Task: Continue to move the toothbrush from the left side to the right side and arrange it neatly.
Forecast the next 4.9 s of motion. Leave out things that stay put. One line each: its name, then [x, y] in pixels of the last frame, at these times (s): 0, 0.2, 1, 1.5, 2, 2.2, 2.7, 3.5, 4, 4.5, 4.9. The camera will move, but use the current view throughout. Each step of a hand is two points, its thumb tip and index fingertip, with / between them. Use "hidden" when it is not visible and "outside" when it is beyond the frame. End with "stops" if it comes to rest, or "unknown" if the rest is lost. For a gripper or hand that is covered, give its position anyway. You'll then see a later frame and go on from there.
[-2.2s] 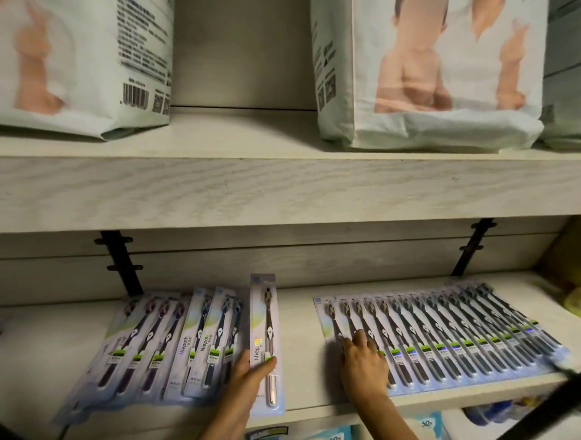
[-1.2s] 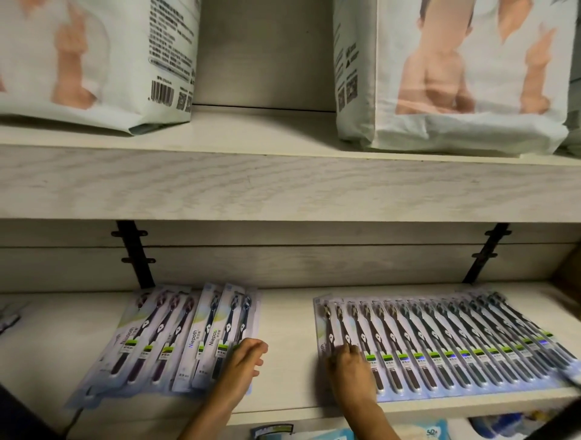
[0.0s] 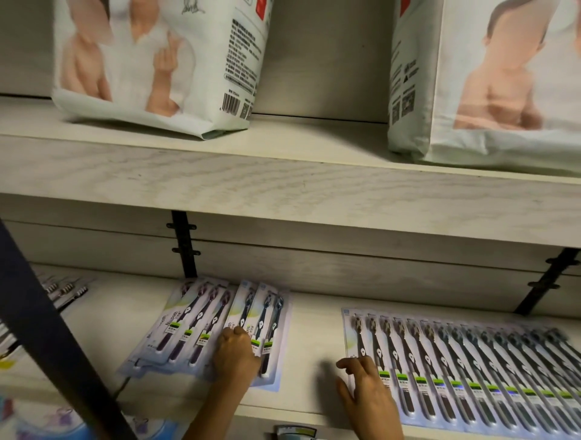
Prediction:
blue toothbrush pack: [271, 337] [271, 337] [282, 329] [329, 356] [336, 359] [338, 358] [344, 346] [346, 359] [356, 353] stops
blue toothbrush pack: hidden hidden hidden [281, 336] [281, 336] [290, 331] [284, 331] [264, 335] [276, 337] [316, 341] [336, 353]
left hand: [257, 351]/[240, 329] [264, 351]/[239, 329] [273, 342]/[270, 330] [306, 369]/[303, 362] [287, 347]/[269, 334] [292, 340]/[277, 329] [286, 357]/[270, 345] [267, 367]/[253, 347] [283, 371]/[264, 349] [305, 381]/[286, 344] [279, 371]/[272, 351]
right hand: [334, 376]/[332, 359] [333, 376]/[331, 358] [320, 363]/[318, 357] [329, 364]/[325, 365] [339, 365]/[343, 357] [342, 363]/[342, 356] [331, 354]/[340, 341] [348, 360]/[364, 351] [354, 356]/[371, 355] [308, 351]/[321, 347] [336, 361]/[343, 355]

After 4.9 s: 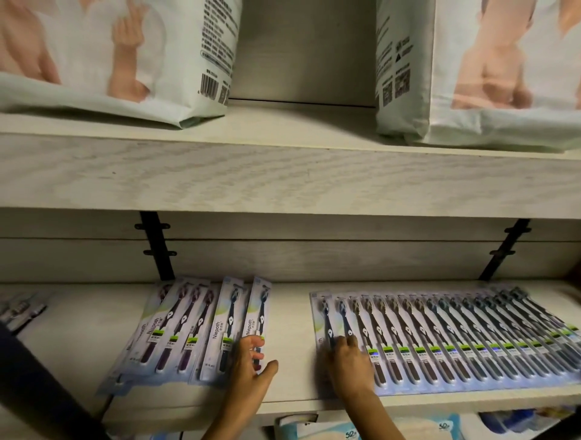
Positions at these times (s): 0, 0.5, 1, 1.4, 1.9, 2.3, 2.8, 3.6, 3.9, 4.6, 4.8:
blue toothbrush pack: [259, 327] [257, 323] [242, 325] [289, 327] [304, 339] [304, 341] [301, 332] [320, 338] [327, 336] stops
blue toothbrush pack: hidden hidden hidden [226, 333] [226, 333] [226, 333] [229, 324] [241, 334] [252, 337] [303, 338] [307, 339]
left hand: [275, 365]/[266, 346] [266, 336]/[240, 309] [248, 343]/[224, 322] [287, 369]/[281, 336] [243, 381]/[221, 362] [224, 378]/[202, 360] [236, 339]/[223, 336] [247, 350]/[233, 345] [262, 358]/[239, 342] [256, 358]/[241, 334] [254, 366]/[241, 340]
right hand: [329, 346]/[335, 339] [324, 349]/[329, 329] [294, 351]/[296, 333] [279, 341]/[279, 341] [296, 351]/[298, 347] [292, 351]/[294, 345] [291, 337]/[303, 335] [327, 348]/[327, 332] [329, 344]/[332, 333] [293, 340]/[306, 329] [302, 337]/[313, 334]

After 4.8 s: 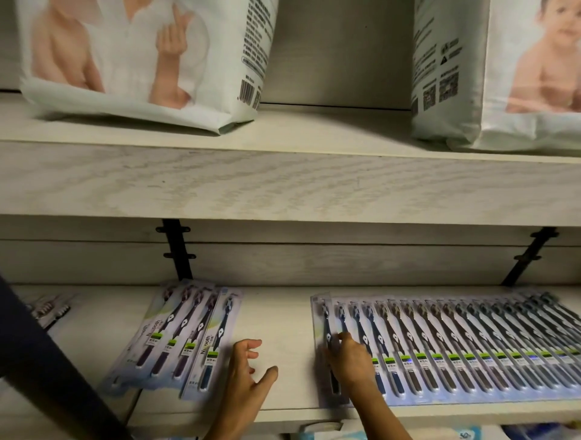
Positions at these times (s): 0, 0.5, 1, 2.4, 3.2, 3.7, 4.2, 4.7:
blue toothbrush pack: [215, 342] [215, 342] [204, 333] [282, 361] [307, 341] [322, 346] stops
blue toothbrush pack: hidden hidden hidden [224, 335] [241, 335] [245, 333] [255, 327] [284, 339]
left hand: [279, 372]/[264, 345] [251, 368]/[252, 350] [223, 352]/[209, 329] [229, 351]/[213, 338] [241, 367]/[227, 357] [247, 362]/[230, 354] [263, 357]/[242, 340] [249, 360]/[233, 333]
right hand: [323, 343]/[333, 340] [338, 349]/[340, 340] [324, 349]/[337, 329] [281, 361]/[281, 357] [292, 349]/[309, 326] [321, 354]/[334, 335] [279, 337]/[276, 345] [276, 352]/[291, 350]

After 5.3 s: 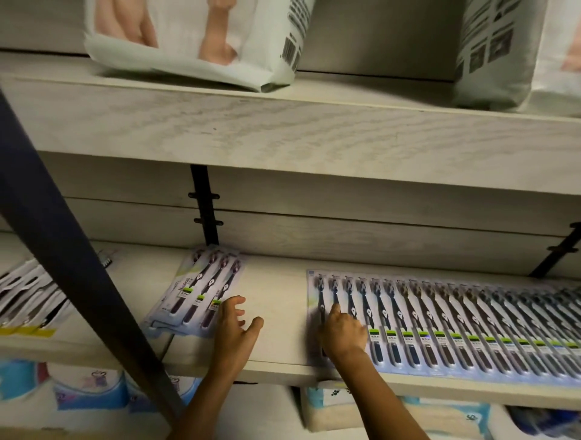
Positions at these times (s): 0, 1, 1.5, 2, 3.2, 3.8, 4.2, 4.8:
purple toothbrush pack: [221, 294] [217, 293] [245, 289] [267, 304] [293, 309] [302, 310] stops
purple toothbrush pack: [204, 290] [204, 290] [204, 290] [208, 286] [228, 286] [232, 285] [250, 293] [285, 314]
left hand: [256, 320]/[247, 301] [220, 303]/[210, 295] [248, 299]/[236, 290] [219, 296]/[219, 287] [229, 308]/[222, 303] [233, 300]/[229, 294] [249, 314]/[252, 295] [234, 304]/[229, 292]
right hand: [329, 318]/[333, 310] [255, 322]/[259, 307] [256, 296]/[249, 306] [262, 310]/[262, 310] [291, 309]/[302, 303] [304, 316]/[313, 302] [244, 295]/[248, 294] [291, 310]/[295, 304]

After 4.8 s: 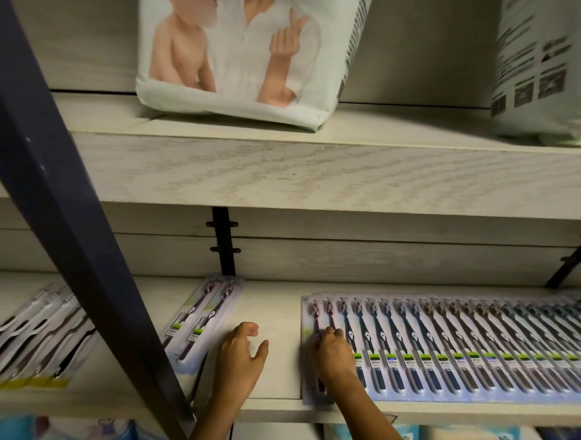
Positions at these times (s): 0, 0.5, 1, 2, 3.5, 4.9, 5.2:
purple toothbrush pack: [202, 325] [202, 325] [205, 320] [287, 330] [300, 341] [303, 334] [303, 334]
purple toothbrush pack: hidden hidden hidden [213, 326] [244, 321] [261, 328] [282, 325]
left hand: [264, 338]/[258, 324] [240, 337]/[236, 322] [215, 333]/[202, 317] [268, 344]/[271, 326] [257, 338]/[244, 330] [272, 346]/[262, 333] [262, 362]/[258, 342]
right hand: [320, 339]/[322, 332] [320, 337]/[324, 327] [319, 331]/[326, 315] [284, 330]/[286, 337] [301, 335]/[304, 335] [279, 326]/[280, 320] [269, 336]/[280, 329]

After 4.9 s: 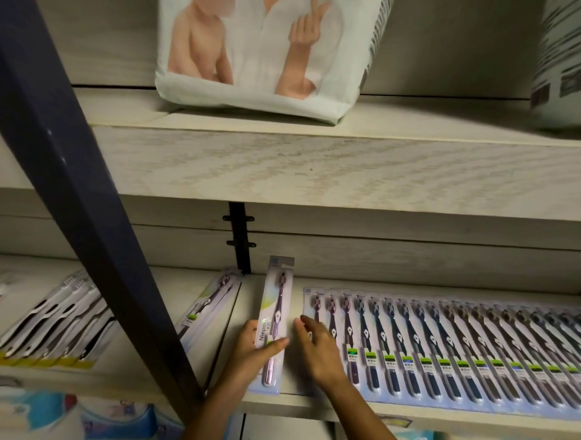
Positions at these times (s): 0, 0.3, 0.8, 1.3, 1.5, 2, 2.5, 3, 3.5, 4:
purple toothbrush pack: [274, 324] [295, 322] [301, 337] [298, 336] stops
purple toothbrush pack: [199, 311] [199, 311] [199, 311] [199, 311] [204, 306] [211, 310] [271, 315] [257, 306] [314, 338] [319, 346]
left hand: [285, 342]/[276, 328] [275, 357]/[272, 337] [246, 341]/[246, 330] [235, 327]/[235, 320] [223, 314]/[209, 305] [220, 323]/[200, 319] [269, 325]/[267, 316] [257, 326]/[251, 315] [266, 326]/[269, 332] [228, 325]/[201, 317]
right hand: [293, 322]/[294, 316] [282, 331]/[293, 325] [294, 335]/[302, 322] [303, 345]/[305, 326] [303, 335]/[306, 319] [281, 332]/[286, 323] [277, 325]/[268, 332] [296, 330]/[292, 334] [309, 337]/[308, 339] [315, 335]/[318, 333]

